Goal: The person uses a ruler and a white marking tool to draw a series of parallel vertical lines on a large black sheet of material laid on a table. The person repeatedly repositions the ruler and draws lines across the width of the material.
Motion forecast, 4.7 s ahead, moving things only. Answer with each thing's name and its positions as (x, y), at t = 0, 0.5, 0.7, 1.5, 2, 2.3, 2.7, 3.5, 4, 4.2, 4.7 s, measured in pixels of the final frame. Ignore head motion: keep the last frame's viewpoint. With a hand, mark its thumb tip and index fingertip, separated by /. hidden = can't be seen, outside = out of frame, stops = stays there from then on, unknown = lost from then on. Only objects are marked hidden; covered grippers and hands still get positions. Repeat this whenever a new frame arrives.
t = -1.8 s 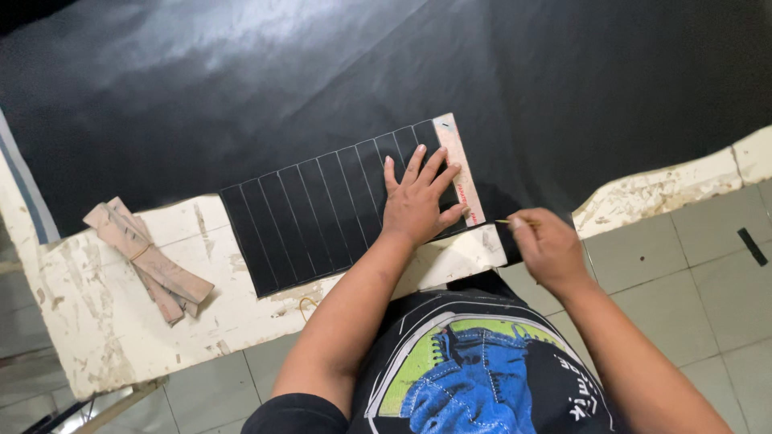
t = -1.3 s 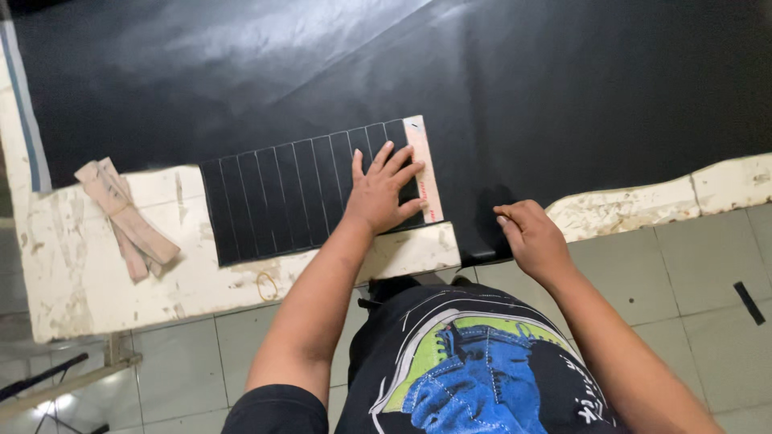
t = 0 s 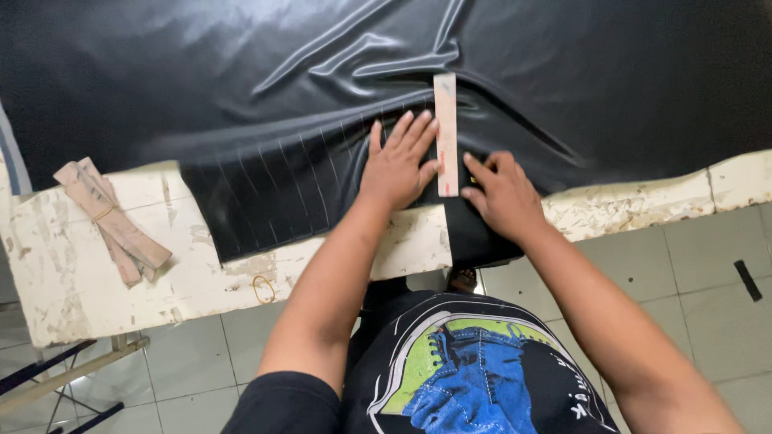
pale pink cardboard ruler strip: (446, 135) (439, 82) (441, 83) (460, 188) (458, 184) (456, 185) stops
large black leather-like sheet: (398, 90) (395, 65) (390, 61) (410, 48) (395, 63) stops
thin gold marking pen: hidden hidden hidden (480, 213) (477, 211) (474, 212) (477, 208) (477, 209) (477, 207) (476, 161) (459, 121)
left hand: (441, 163)/(436, 118) (433, 131)/(429, 88) (432, 139)/(428, 98) (424, 112)/(422, 80) (447, 203)/(444, 167) (446, 202)/(445, 166) (443, 205)/(442, 165) (444, 205)/(442, 167) (454, 216)/(449, 171) (454, 215)/(451, 169) (452, 205)/(450, 174)
right hand: (464, 194)/(465, 156) (457, 135)/(456, 93) (444, 112)/(445, 99) (461, 219)/(480, 213) (457, 219)/(477, 211) (456, 220)/(474, 208) (464, 226)/(464, 182) (467, 225)/(464, 183) (469, 221)/(467, 185) (478, 162)/(473, 160) (447, 111)/(446, 117)

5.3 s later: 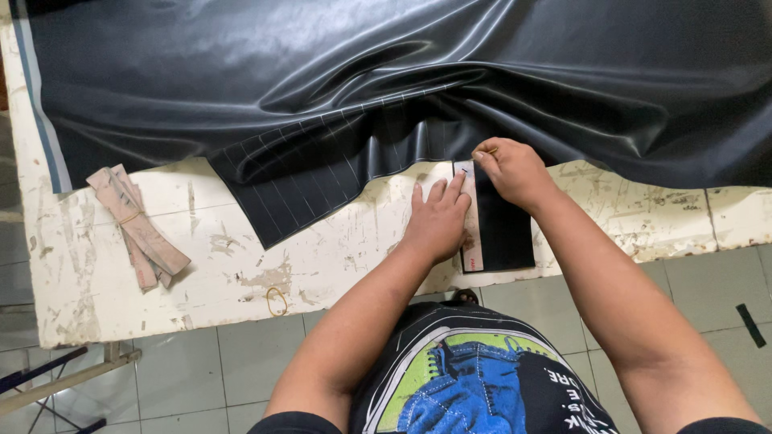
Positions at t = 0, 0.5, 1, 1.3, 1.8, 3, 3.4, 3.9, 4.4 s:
thin gold marking pen: (481, 152) (483, 184) (490, 248) (498, 267) (492, 278) (485, 235) (472, 197) (490, 192) (474, 174)
left hand: (464, 235)/(464, 202) (465, 240)/(465, 201) (465, 246)/(464, 199) (465, 259)/(465, 199) (466, 256)/(465, 199) (466, 263)/(466, 191) (468, 259)/(464, 181) (469, 260)/(474, 212) (469, 250)/(474, 207)
right hand: (472, 149)/(474, 148) (481, 188)/(482, 184) (492, 255)/(490, 249) (496, 274)/(493, 266) (488, 284)/(483, 275) (482, 241)/(481, 234) (470, 205)/(470, 199) (482, 195)/(482, 190) (465, 176)/(469, 173)

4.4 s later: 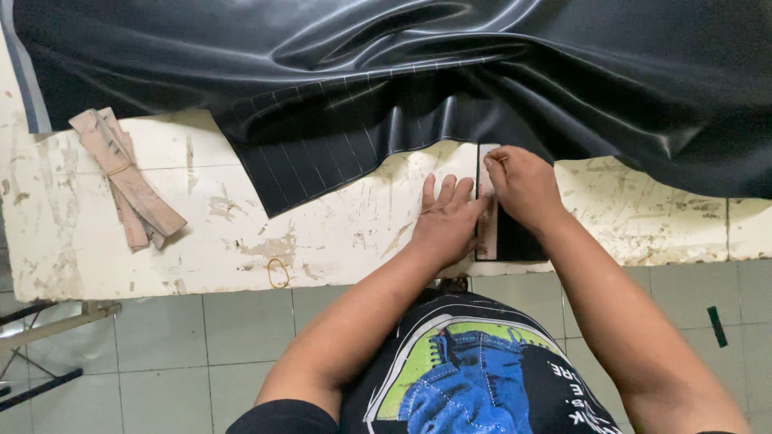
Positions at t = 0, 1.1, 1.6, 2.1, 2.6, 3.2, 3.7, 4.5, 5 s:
pale pink cardboard ruler strip: (487, 203) (501, 197) stops
thin gold marking pen: (496, 158) hidden hidden hidden hidden hidden hidden hidden (541, 184)
right hand: (486, 159)/(490, 157) (510, 212)/(518, 167) (511, 223)/(514, 168) (509, 226)/(513, 172) (508, 226)/(513, 172) (508, 226)/(512, 171) (509, 227)/(511, 173) (509, 226)/(512, 172) (520, 196)/(523, 171)

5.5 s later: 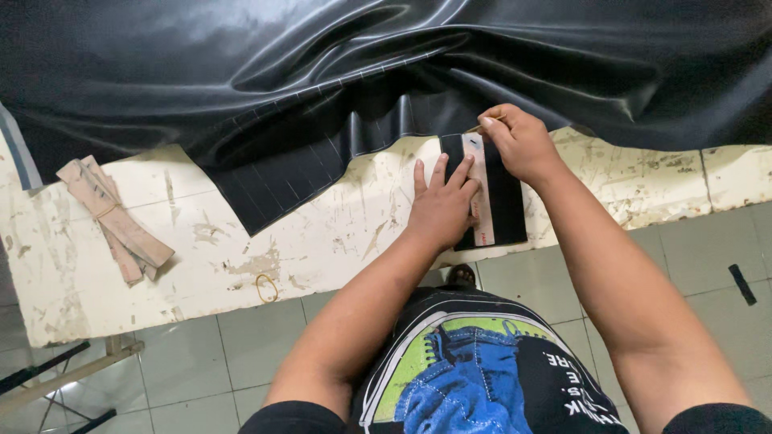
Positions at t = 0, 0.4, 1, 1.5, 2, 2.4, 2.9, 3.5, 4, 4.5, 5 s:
pale pink cardboard ruler strip: (479, 189) (479, 188) (479, 189) (479, 188) (477, 188) (478, 188) (478, 187) (472, 182) (505, 195) (501, 188) (498, 190)
thin gold marking pen: (481, 125) (489, 127) (496, 172) (506, 245) (501, 212) (505, 245) (493, 254) (510, 213) (525, 178) (523, 172) (523, 182)
left hand: (474, 222)/(476, 186) (474, 219)/(477, 187) (472, 219)/(477, 189) (470, 214)/(473, 187) (470, 218)/(473, 190) (469, 227)/(474, 189) (469, 219)/(474, 184) (467, 233)/(456, 165) (466, 208)/(469, 181) (490, 219)/(489, 164) (487, 218)/(486, 162)
right hand: (479, 112)/(476, 115) (485, 114)/(486, 113) (497, 175)/(498, 168) (508, 251)/(507, 244) (503, 217)/(503, 210) (511, 253)/(509, 246) (497, 262)/(492, 253) (469, 212)/(494, 189) (510, 178)/(508, 168) (502, 176)/(507, 163) (510, 200)/(503, 164)

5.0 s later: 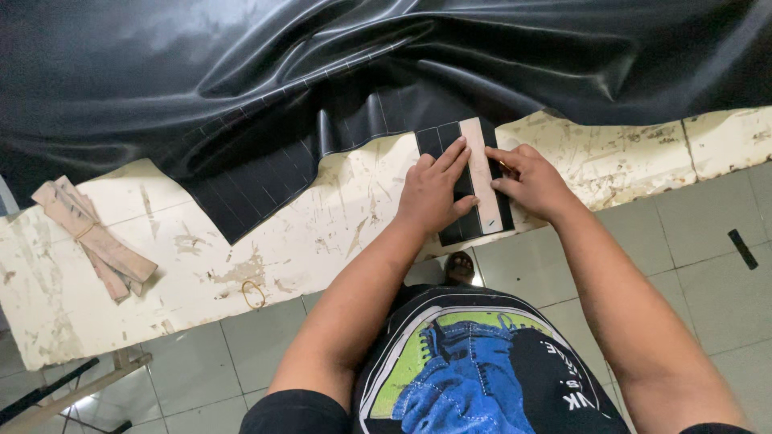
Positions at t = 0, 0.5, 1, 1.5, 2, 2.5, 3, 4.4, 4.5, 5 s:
pale pink cardboard ruler strip: (481, 176) (481, 175) (482, 176) (483, 178) (482, 177) (482, 176) (481, 175) (480, 176) (479, 176) (519, 156)
thin gold marking pen: (505, 166) (505, 169) (506, 170) (481, 115) (486, 113) (496, 157) (516, 231) (518, 234) (524, 227) (539, 216)
left hand: (472, 205)/(466, 149) (472, 206)/(466, 150) (475, 212)/(476, 160) (477, 213)/(475, 160) (478, 214)/(475, 160) (477, 215)/(477, 160) (475, 215)/(474, 158) (474, 218)/(471, 157) (472, 218)/(470, 156) (464, 212)/(452, 165)
right hand: (494, 186)/(485, 149) (493, 187)/(486, 150) (492, 187)/(485, 151) (485, 101)/(479, 106) (487, 99)/(490, 101) (502, 161)/(504, 157) (519, 236)/(519, 230) (519, 240)/(522, 234) (518, 228)/(522, 225) (516, 214)/(527, 209)

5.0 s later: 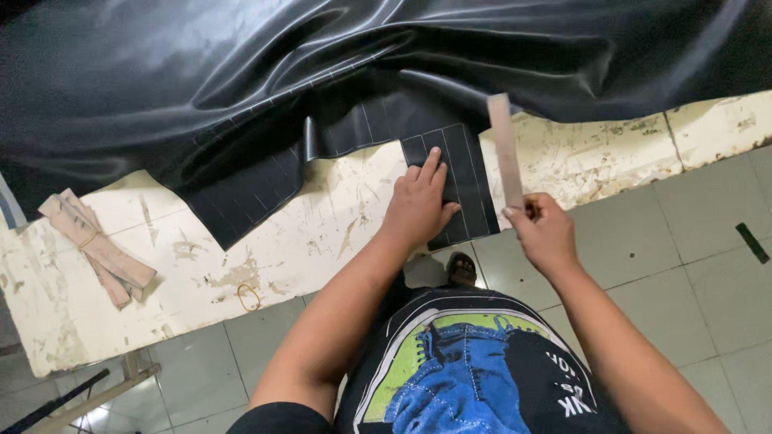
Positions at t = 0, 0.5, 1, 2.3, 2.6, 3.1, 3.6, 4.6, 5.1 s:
pale pink cardboard ruler strip: (507, 154) (470, 148) (422, 145) (415, 152) stops
large black leather-like sheet: (362, 66) (371, 102) (360, 96) (347, 96) stops
thin gold marking pen: (530, 212) (498, 195) (466, 178) hidden hidden hidden hidden (400, 90) (410, 91)
left hand: (455, 211)/(441, 166) (474, 254)/(464, 225) (402, 200)/(403, 177) (402, 176)/(405, 145) (419, 191)/(403, 144) (419, 190)/(402, 143) (419, 188)/(407, 144) (426, 192)/(411, 147) (425, 191)/(411, 147)
right hand: (507, 212)/(517, 207) (500, 198)/(497, 193) (444, 183)/(451, 177) (438, 193)/(430, 158) (438, 193)/(430, 158) (437, 193)/(428, 158) (438, 193)/(430, 158) (396, 75)/(398, 84) (408, 85)/(413, 86)

